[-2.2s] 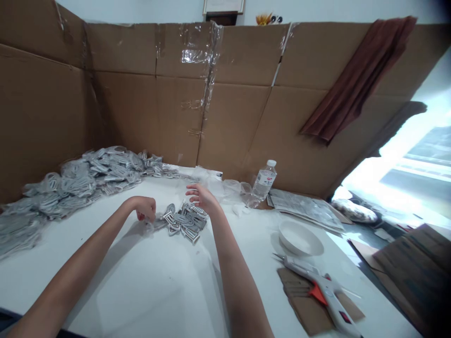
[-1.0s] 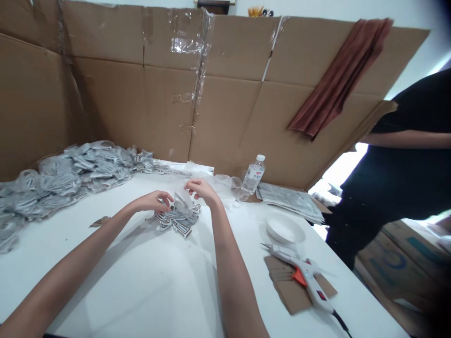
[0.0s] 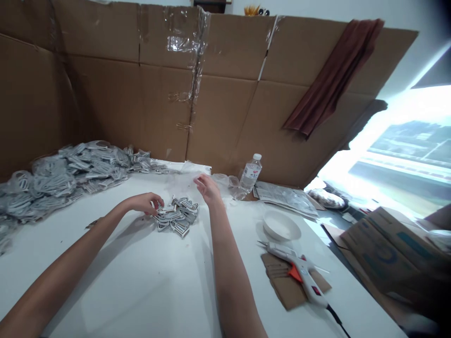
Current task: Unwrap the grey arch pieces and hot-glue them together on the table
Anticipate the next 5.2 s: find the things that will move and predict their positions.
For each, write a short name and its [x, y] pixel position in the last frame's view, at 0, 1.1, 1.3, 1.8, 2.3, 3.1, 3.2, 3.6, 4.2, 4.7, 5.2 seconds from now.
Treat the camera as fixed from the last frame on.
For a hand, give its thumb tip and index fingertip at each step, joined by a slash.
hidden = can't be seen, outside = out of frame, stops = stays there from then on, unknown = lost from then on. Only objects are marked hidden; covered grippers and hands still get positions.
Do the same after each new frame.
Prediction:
grey arch piece: hidden hidden hidden hidden hidden hidden hidden [154, 231] [160, 244] [165, 236] [165, 237]
grey arch piece: hidden hidden hidden [172, 253] [180, 234] stops
grey arch piece: hidden hidden hidden [208, 245] [198, 243] stops
grey arch piece: hidden hidden hidden hidden hidden hidden hidden hidden [224, 234] [217, 242] [219, 247]
left hand: [156, 214]/[162, 208] [164, 205]/[163, 206] [161, 201]/[160, 202] [176, 243]/[174, 244] [176, 229]/[177, 224] [185, 234]/[181, 223] [184, 234]/[181, 221] [156, 223]/[163, 217] [158, 258]/[162, 229] [162, 244]/[171, 223] [157, 221]/[164, 211]
right hand: [197, 177]/[198, 174] [189, 207]/[188, 198] [197, 216]/[197, 210] [207, 238]/[209, 232] [192, 219]/[193, 212] [221, 243]/[223, 251] [216, 236]/[219, 237] [185, 226]/[187, 219] [228, 237]/[230, 231] [214, 244]/[219, 238] [187, 222]/[183, 214]

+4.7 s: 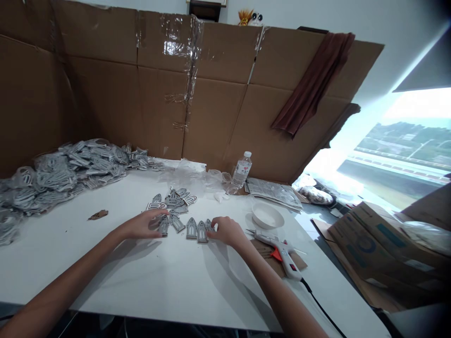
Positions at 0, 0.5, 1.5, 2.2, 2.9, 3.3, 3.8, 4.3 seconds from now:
left hand: [160, 231]/[169, 213] [155, 212]/[162, 204] [155, 205]/[155, 196] [158, 208]/[157, 199] [158, 207]/[157, 198] [171, 204]/[172, 196] [162, 209]/[166, 202] [159, 207]/[165, 205]
right hand: [208, 231]/[212, 227] [184, 213]/[180, 207] [184, 203]/[190, 196] [194, 208]/[194, 202] [189, 200]/[187, 202] [185, 203]/[182, 201] stops

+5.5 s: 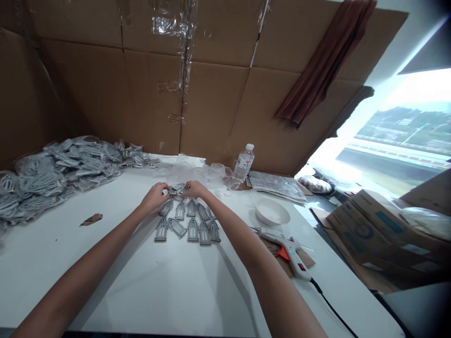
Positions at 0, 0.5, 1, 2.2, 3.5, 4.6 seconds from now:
left hand: [167, 196]/[169, 192] [173, 198]/[176, 190] [177, 196]/[177, 184] [191, 196]/[191, 185] [183, 195]/[189, 182] [172, 200]/[172, 195]
right hand: [184, 196]/[185, 190] [185, 195]/[191, 184] [201, 198]/[200, 190] [197, 192]/[195, 187] [193, 189]/[192, 186] [202, 200]/[199, 194]

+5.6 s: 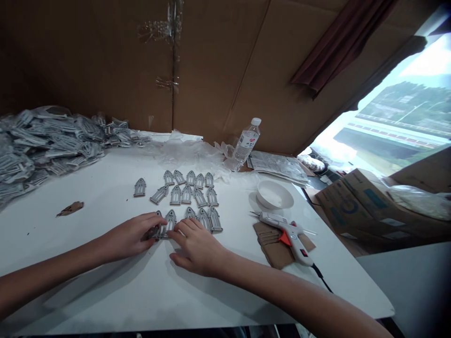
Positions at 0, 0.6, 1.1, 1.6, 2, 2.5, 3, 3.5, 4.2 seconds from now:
grey arch piece: [190, 215] [183, 225] [189, 227] stops
grey arch piece: [204, 220] [204, 220] [204, 223] [201, 225] [201, 225] [201, 225] [201, 225] [201, 226] [202, 229]
left hand: [154, 238]/[167, 229] [151, 231]/[167, 212] [162, 241]/[174, 224] [165, 239]/[175, 219] [164, 223]/[171, 203] [159, 239]/[174, 215] [160, 238]/[178, 215] [160, 240]/[180, 216] [153, 198]/[165, 189]
right hand: [170, 257]/[168, 236] [191, 234]/[184, 228] [210, 234]/[201, 220] [216, 234]/[205, 214] [220, 231]/[214, 220] [220, 243]/[220, 237] [214, 239]/[205, 212] [208, 240]/[197, 212] [219, 199]/[211, 193]

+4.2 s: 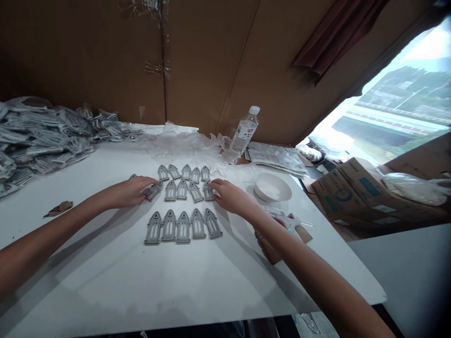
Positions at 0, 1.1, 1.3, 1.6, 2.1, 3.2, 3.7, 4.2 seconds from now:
grey arch piece: [154, 191] [155, 202] [155, 203] hidden hidden [157, 203] stops
grey arch piece: [171, 191] [171, 192] [170, 192] [170, 198] stops
grey arch piece: [182, 191] [182, 191] [182, 191] [181, 190] [182, 198] [184, 201] stops
grey arch piece: [209, 192] [205, 199] hidden hidden hidden [209, 202] stops
left hand: [146, 195]/[159, 185] [163, 195]/[172, 191] [164, 195]/[173, 195] [165, 200]/[173, 201] [164, 201]/[173, 201] [162, 184]/[169, 181] [172, 181]/[180, 175] [170, 186]/[178, 184]
right hand: [216, 194]/[208, 187] [203, 202]/[195, 197] [198, 196]/[190, 191] [188, 198]/[179, 191] [188, 209]/[180, 207] [206, 180]/[197, 175] [201, 186]/[192, 184] [190, 184]/[181, 180]

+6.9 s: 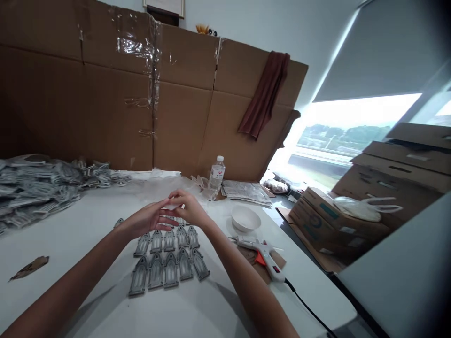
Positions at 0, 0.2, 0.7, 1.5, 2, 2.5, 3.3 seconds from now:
small translucent white pieces: [169, 203] [168, 206] [169, 213] stops
left hand: [170, 199]/[178, 207] [170, 201]/[172, 209] [170, 208]/[171, 212] [171, 210]/[168, 214] [174, 209]/[169, 216] [174, 210]/[170, 216] [175, 213]/[171, 217]
right hand: [172, 207]/[165, 207] [171, 208]/[159, 208] [172, 205]/[174, 203] [192, 213]/[191, 214] [193, 215]/[190, 213] [189, 216]/[191, 212] [172, 214]/[177, 213]

